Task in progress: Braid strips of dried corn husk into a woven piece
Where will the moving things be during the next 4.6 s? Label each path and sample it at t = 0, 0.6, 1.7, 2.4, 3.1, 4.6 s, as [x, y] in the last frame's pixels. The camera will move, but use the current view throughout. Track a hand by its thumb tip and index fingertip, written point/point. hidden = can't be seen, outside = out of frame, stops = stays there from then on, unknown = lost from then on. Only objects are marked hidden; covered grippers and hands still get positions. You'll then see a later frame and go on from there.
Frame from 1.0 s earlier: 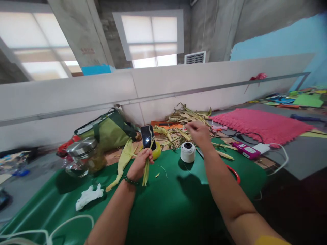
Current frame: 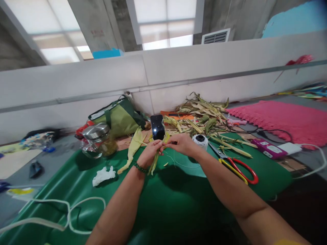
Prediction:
bundle of corn husk strips: [156, 155] [163, 150] [150, 136] [157, 143] [140, 141] [147, 143]
white thread: [173, 155] [171, 147] [161, 136] [165, 135] [169, 135] [156, 151]
left hand: [167, 142]/[164, 147] [168, 149]/[164, 157] [150, 138]/[152, 145] [159, 146]/[157, 151] [136, 133]/[140, 137] [150, 137]/[149, 147]
right hand: [166, 145]/[165, 146] [168, 143]/[172, 145] [173, 138]/[169, 137] [165, 151]/[163, 154] [189, 131]/[196, 141] [165, 150]/[168, 156]

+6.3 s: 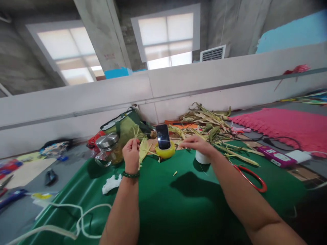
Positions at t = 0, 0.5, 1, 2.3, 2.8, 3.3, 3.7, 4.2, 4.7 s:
bundle of corn husk strips: [139, 146] [165, 151] [176, 165] [173, 166] [171, 166] [172, 164] [173, 166] [170, 164] [169, 162]
white thread: [161, 147] [172, 155] [184, 163] hidden [177, 169] [175, 161] [177, 159] [180, 166] [183, 166]
left hand: [140, 138]/[141, 144] [166, 147]/[169, 151] [175, 156]/[178, 160] [177, 156]/[173, 160] [177, 153]/[172, 156] [177, 157]/[169, 157] [177, 160]/[170, 159] [175, 157]/[169, 159] [169, 153]/[172, 158]
right hand: [179, 149]/[180, 153] [166, 147]/[163, 150] [174, 151]/[175, 155] [172, 155]/[173, 159] [174, 157]/[175, 158] [174, 157]/[175, 159] [176, 149]/[175, 152] [170, 155]/[174, 161] [171, 154]/[169, 156]

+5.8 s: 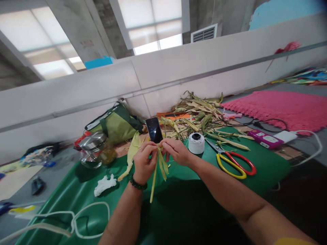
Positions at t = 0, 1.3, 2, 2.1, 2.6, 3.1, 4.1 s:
bundle of corn husk strips: [158, 158] [160, 157] [164, 158] [164, 155] [163, 154] [162, 166] [164, 165]
white thread: [171, 161] [153, 152] [157, 149] [156, 148] [161, 145] [167, 143] [172, 157]
left hand: [156, 148]/[158, 152] [155, 143]/[151, 148] [157, 147]/[154, 152] [158, 147]/[155, 151] [157, 147]/[155, 150] [160, 151]/[156, 154] [162, 155]/[164, 158]
right hand: [161, 145]/[159, 149] [162, 145]/[165, 149] [162, 143]/[163, 146] [160, 144]/[164, 147] [155, 158]/[157, 150] [174, 133]/[176, 134] [163, 153]/[165, 155]

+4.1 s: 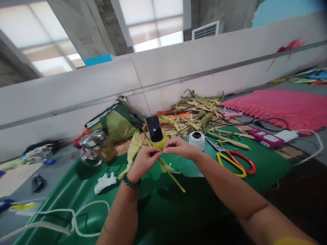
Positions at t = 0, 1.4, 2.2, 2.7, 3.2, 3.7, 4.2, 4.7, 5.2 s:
bundle of corn husk strips: [165, 163] [166, 162] [165, 157] [164, 158] [160, 156] [162, 151] stops
left hand: [162, 153]/[164, 156] [164, 153]/[165, 156] [160, 146]/[155, 150] [162, 150]/[155, 145] [158, 147]/[161, 147] [158, 146]/[159, 147] [158, 148]/[162, 148] [161, 151]/[161, 150] [162, 147]/[159, 149]
right hand: [163, 152]/[165, 154] [157, 149]/[160, 148] [155, 153]/[156, 154] [160, 149]/[163, 151] stops

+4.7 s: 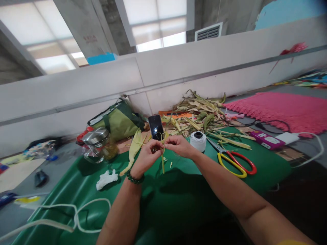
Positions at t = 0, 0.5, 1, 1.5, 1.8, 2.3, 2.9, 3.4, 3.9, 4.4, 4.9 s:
white thread: hidden hidden hidden hidden hidden [172, 152] [167, 143] hidden hidden hidden hidden
left hand: [163, 149]/[163, 149] [164, 145]/[161, 147] [164, 148]/[165, 150] [163, 148]/[163, 151] [160, 147]/[160, 150] [157, 149]/[155, 152] [157, 144]/[156, 148] [158, 147]/[159, 146] [159, 147]/[160, 149] [160, 147]/[159, 150] [161, 149]/[158, 151]
right hand: [164, 146]/[165, 148] [163, 147]/[166, 150] [163, 147]/[166, 149] [163, 148]/[166, 150] [163, 147]/[166, 149] [166, 144]/[168, 147] [168, 139]/[169, 143] [164, 148]/[166, 151] [161, 144]/[163, 147] [162, 147]/[165, 151] [164, 149]/[166, 152]

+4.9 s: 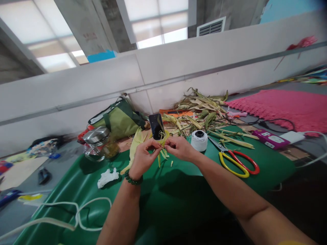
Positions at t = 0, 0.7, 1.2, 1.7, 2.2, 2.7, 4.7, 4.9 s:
bundle of corn husk strips: [161, 148] [161, 154] [163, 154] [161, 150] [163, 148] [157, 151] [168, 154] [167, 154]
white thread: hidden hidden hidden [165, 142] [166, 140] [167, 139] [182, 156] [181, 156]
scissors with red and yellow handles: [229, 155] [229, 155] [229, 155] [229, 155] [229, 155] [229, 155] [268, 189] hidden
left hand: [162, 148]/[159, 150] [159, 145]/[160, 151] [160, 146]/[162, 151] [157, 143]/[154, 148] [166, 149]/[163, 140] [162, 141]/[161, 141] [166, 144]/[164, 148] [166, 144]/[163, 148]
right hand: [165, 147]/[167, 151] [162, 144]/[161, 147] [161, 140]/[162, 143] [166, 139]/[167, 143] [166, 138]/[169, 143] [171, 136]/[175, 141] [254, 213]/[237, 181] unknown

